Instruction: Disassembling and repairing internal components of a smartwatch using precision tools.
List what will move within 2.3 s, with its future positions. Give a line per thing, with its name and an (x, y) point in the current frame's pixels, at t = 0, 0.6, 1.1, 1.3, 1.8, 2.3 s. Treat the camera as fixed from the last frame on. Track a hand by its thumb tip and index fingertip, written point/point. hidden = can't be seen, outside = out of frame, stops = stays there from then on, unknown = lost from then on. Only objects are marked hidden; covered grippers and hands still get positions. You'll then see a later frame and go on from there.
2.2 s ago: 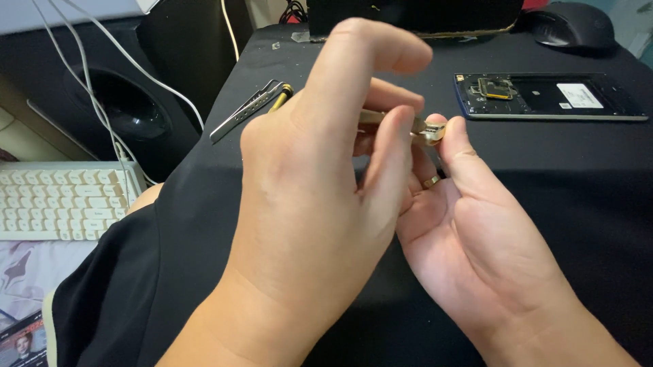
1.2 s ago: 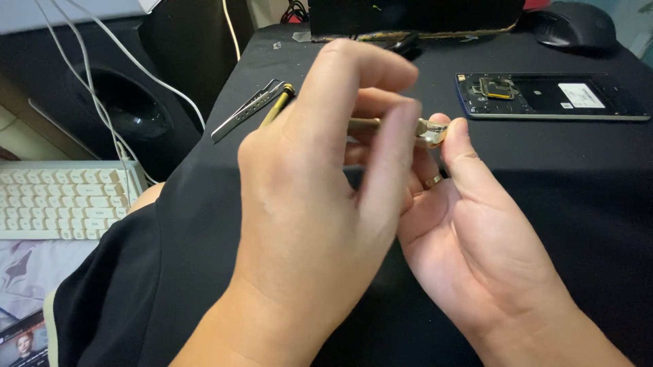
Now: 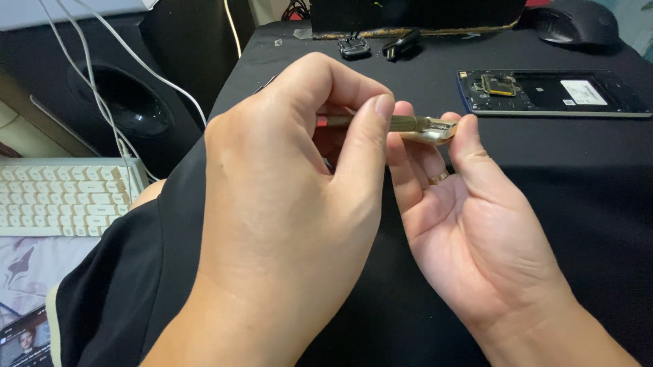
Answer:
brass screwdriver with red band: (349, 121) (351, 122) (346, 127) (351, 133) (362, 136) (267, 78)
gold smartwatch case: (431, 131) (431, 130) (431, 130) (431, 131) (435, 131) (447, 123)
left hand: (382, 118)/(393, 133) (384, 107)/(394, 123) (379, 104)/(393, 115) (382, 122)/(401, 117) (392, 125)/(416, 102) outside/(269, 55)
right hand: (467, 114)/(449, 122) (468, 113)/(450, 121) (467, 113)/(448, 122) (465, 116)/(450, 119) (467, 118)/(448, 119) (475, 95)/(453, 101)

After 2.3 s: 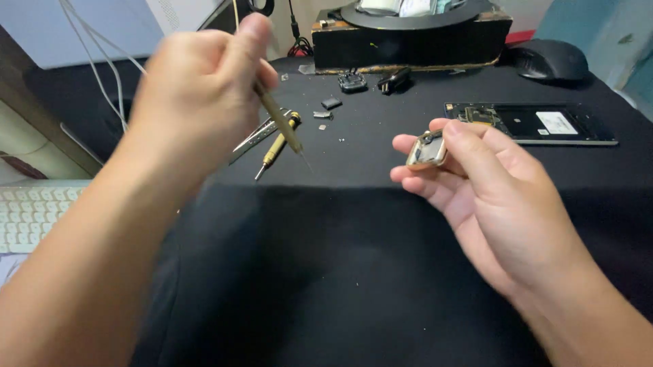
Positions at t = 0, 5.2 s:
brass screwdriver with red band: (276, 114) (282, 149)
right hand: (448, 128)/(431, 133) (420, 113)/(415, 127)

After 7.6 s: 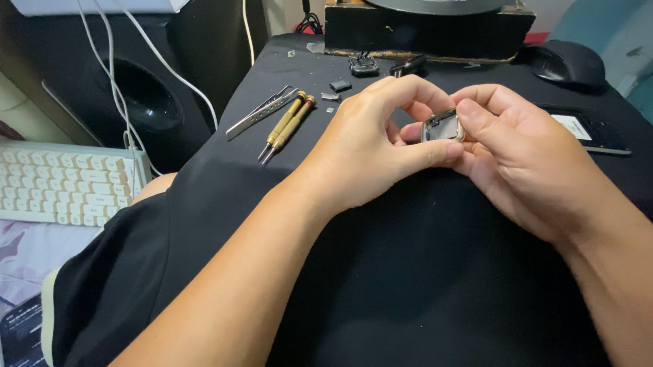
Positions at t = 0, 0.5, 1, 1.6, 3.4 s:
gold smartwatch case: (443, 128) (440, 118) (443, 114) (415, 141) (408, 130)
smartphone with lit screen: (20, 331) (20, 331) (20, 331) hidden outside
left hand: (457, 151)/(450, 115) (455, 146)/(459, 98) (452, 128)/(440, 96) (297, 101)/(303, 107) (47, 309)/(8, 339)
right hand: (463, 99)/(449, 104) (460, 115)/(457, 94) (459, 116)/(451, 92) (417, 150)/(414, 124) (229, 233)/(196, 214)

